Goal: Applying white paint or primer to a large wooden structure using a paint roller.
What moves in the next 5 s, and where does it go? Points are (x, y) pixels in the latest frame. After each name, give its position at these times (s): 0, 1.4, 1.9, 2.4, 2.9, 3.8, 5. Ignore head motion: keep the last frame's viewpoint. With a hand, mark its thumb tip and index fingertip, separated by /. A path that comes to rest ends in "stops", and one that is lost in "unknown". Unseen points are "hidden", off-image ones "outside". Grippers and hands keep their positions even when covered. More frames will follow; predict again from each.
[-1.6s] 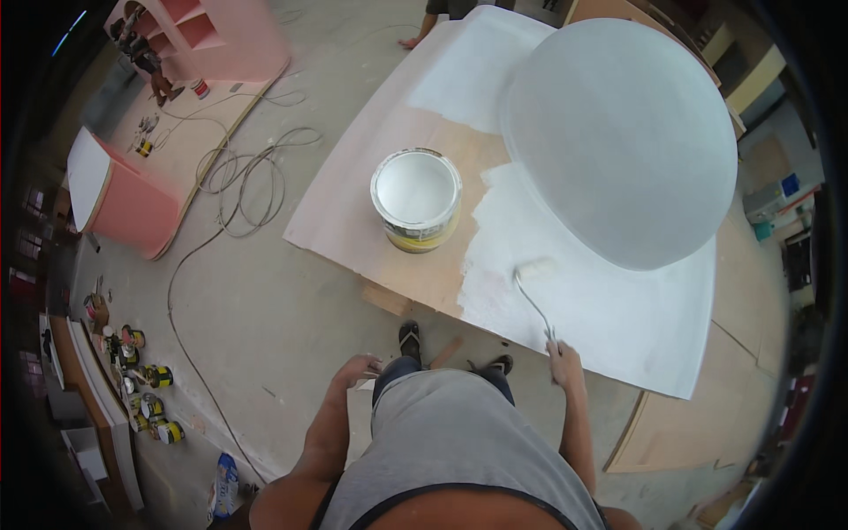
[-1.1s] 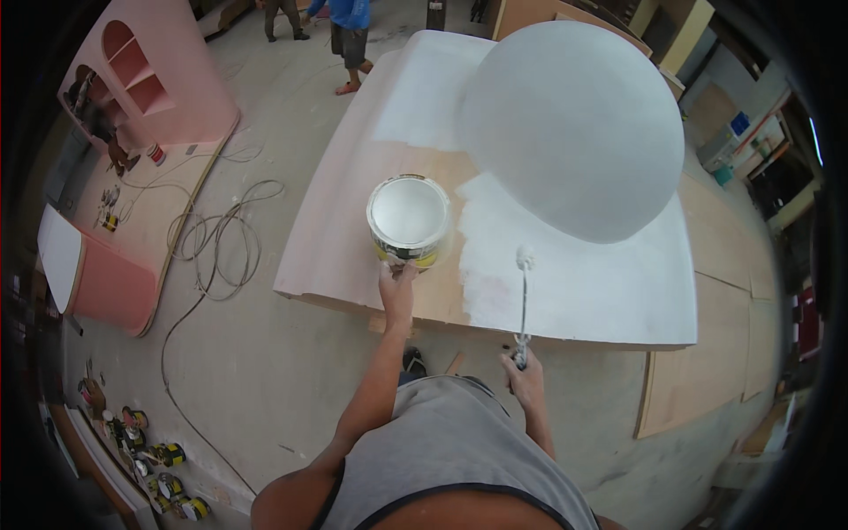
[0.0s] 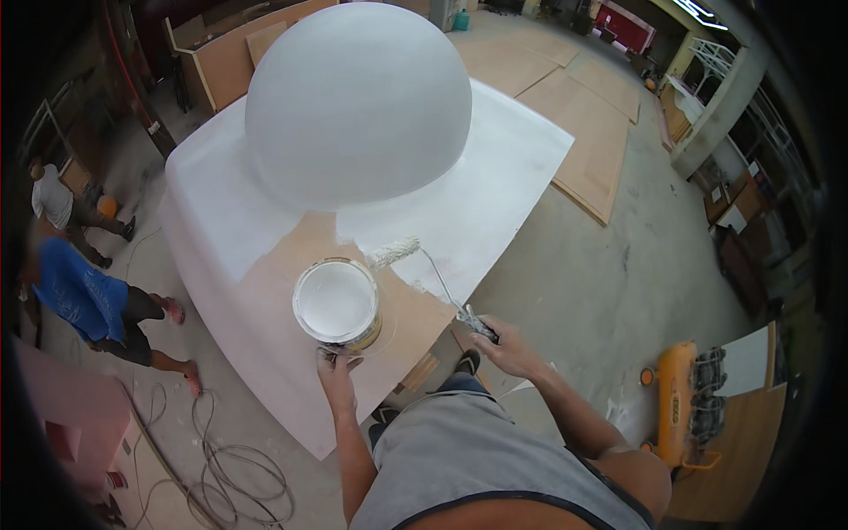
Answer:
open can of white paint: (338, 305) (357, 302) (354, 302) (351, 301) (356, 302) (350, 298) (346, 301)
small paint roller: (432, 269) (349, 291) (347, 290) (346, 290) (349, 289) (350, 288) (357, 289)
left hand: (345, 349)/(340, 343) (358, 350)/(362, 347) (357, 351)/(361, 348) (357, 352)/(361, 350) (358, 352)/(361, 349) (357, 353)/(360, 349) (358, 353)/(366, 352)
right hand: (472, 335)/(472, 323) (399, 307)/(395, 292) (399, 313)/(391, 294) (402, 318)/(390, 299) (409, 321)/(396, 303) (415, 327)/(397, 309) (415, 328)/(402, 311)

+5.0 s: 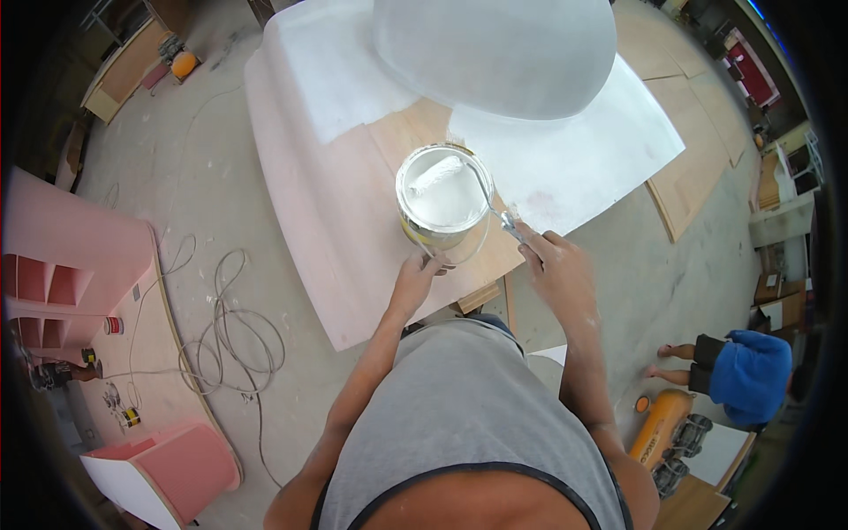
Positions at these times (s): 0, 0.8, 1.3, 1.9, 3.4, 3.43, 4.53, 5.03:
open can of white paint: (444, 196) (441, 195) (443, 199) (443, 199) (535, 333) (535, 337) (520, 318) (506, 358)
small paint roller: (480, 185) (480, 210) (491, 195) (479, 208) (530, 200) (530, 203) (454, 177) (495, 247)
left hand: (440, 253)/(445, 255) (440, 256)/(447, 256) (441, 255)/(453, 254) (433, 254)/(451, 243) (517, 323)/(541, 313) (517, 327)/(540, 318) (470, 330)/(486, 340) (446, 389)/(452, 405)
right hand: (523, 248)/(517, 225) (528, 276)/(522, 257) (528, 287)/(532, 264) (568, 238)/(560, 211) (546, 271)/(543, 256) (547, 274)/(544, 258) (468, 217)/(462, 207) (512, 301)/(509, 278)

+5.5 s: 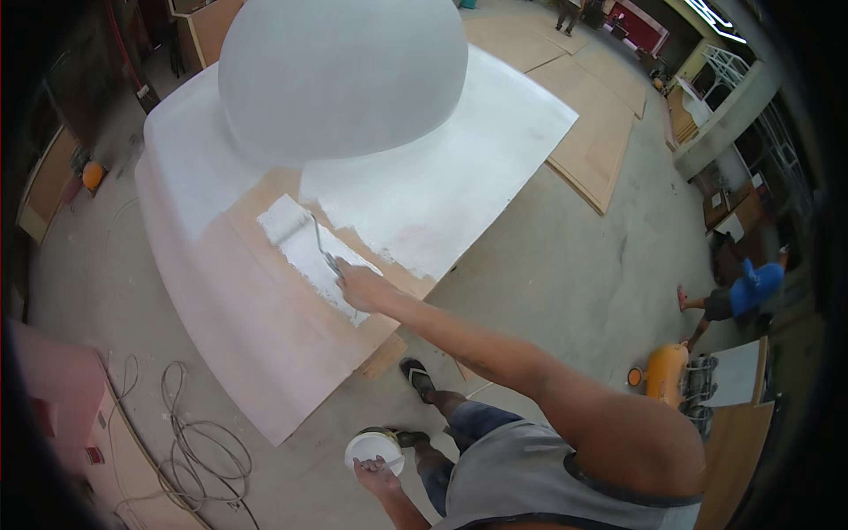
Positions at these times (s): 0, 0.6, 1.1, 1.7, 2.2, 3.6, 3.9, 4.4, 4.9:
open can of white paint: (374, 453) (366, 413) stops
small paint roller: (317, 235) (359, 282) (349, 289) (373, 344) (247, 222) (372, 394) (372, 395) (259, 238) (382, 407)
left hand: (354, 458)/(363, 462) (355, 425)/(360, 422) (361, 416)/(366, 410) (368, 465)/(363, 460) (340, 470)/(345, 468) (296, 471)/(293, 471) (303, 440)/(310, 442) (305, 464)/(307, 462) (308, 462)/(307, 463)
right hand: (344, 276)/(346, 257) (406, 339)/(397, 305) (390, 333)/(385, 305) (416, 402)/(403, 372) (265, 269)/(264, 245) (410, 461)/(402, 433) (411, 459)/(401, 431) (272, 286)/(272, 261) (420, 471)/(410, 446)

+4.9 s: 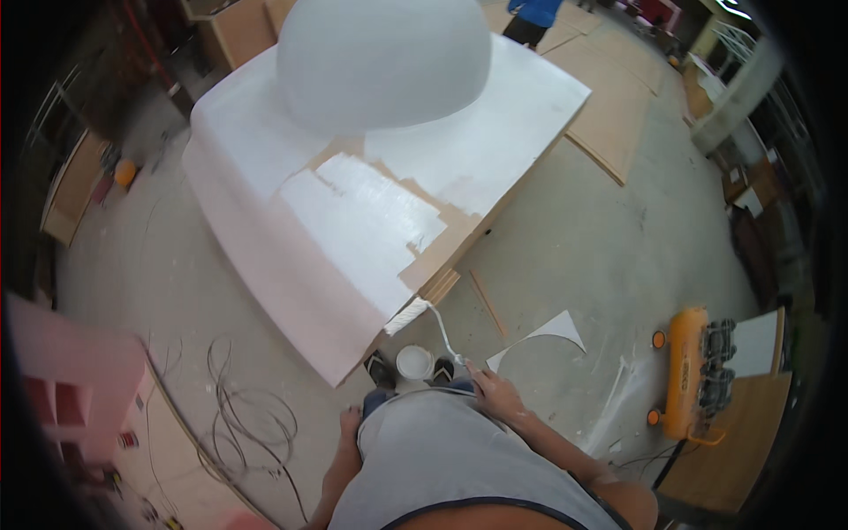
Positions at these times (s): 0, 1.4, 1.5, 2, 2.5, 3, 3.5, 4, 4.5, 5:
small paint roller: (440, 325) (438, 315) (438, 318) (311, 202) (353, 252) (434, 314) (300, 191) (401, 266) (405, 249) (332, 174)
left hand: (359, 407)/(357, 409) (367, 379)/(372, 383) (373, 371)/(376, 373) (360, 418)/(366, 418) (362, 408)/(365, 410) (369, 380)/(370, 381) (363, 415)/(368, 416) (336, 375)/(341, 379) (351, 368)/(356, 372) (368, 414)/(373, 416)
right hand: (472, 385)/(464, 359) (476, 368)/(465, 345) (482, 374)/(472, 351) (342, 238)/(334, 216) (397, 297)/(384, 274) (476, 367)/(463, 344) (324, 219)/(318, 200) (443, 314)/(429, 290) (441, 300)/(429, 273) (358, 208)/(350, 189)

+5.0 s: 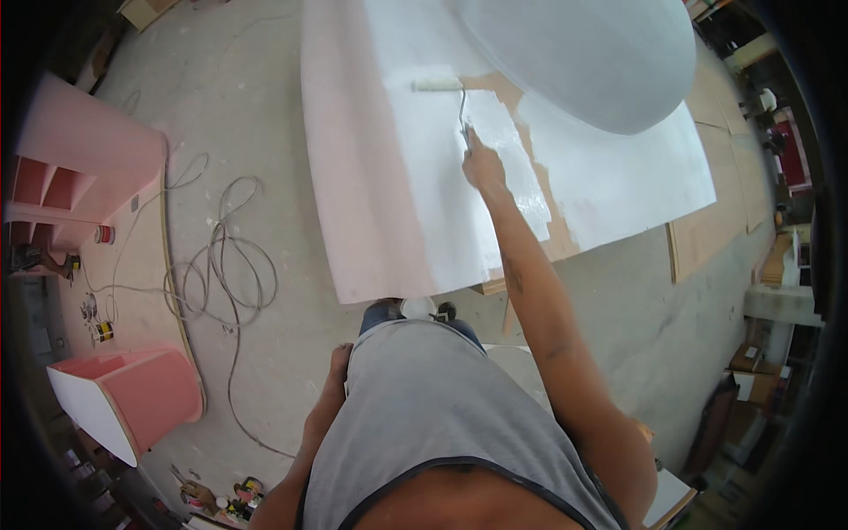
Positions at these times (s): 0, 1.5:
small paint roller: (461, 106) (507, 172)
left hand: (352, 342)/(355, 345) (376, 317)/(379, 322)
right hand: (469, 158)/(470, 132) (520, 232)/(522, 203)

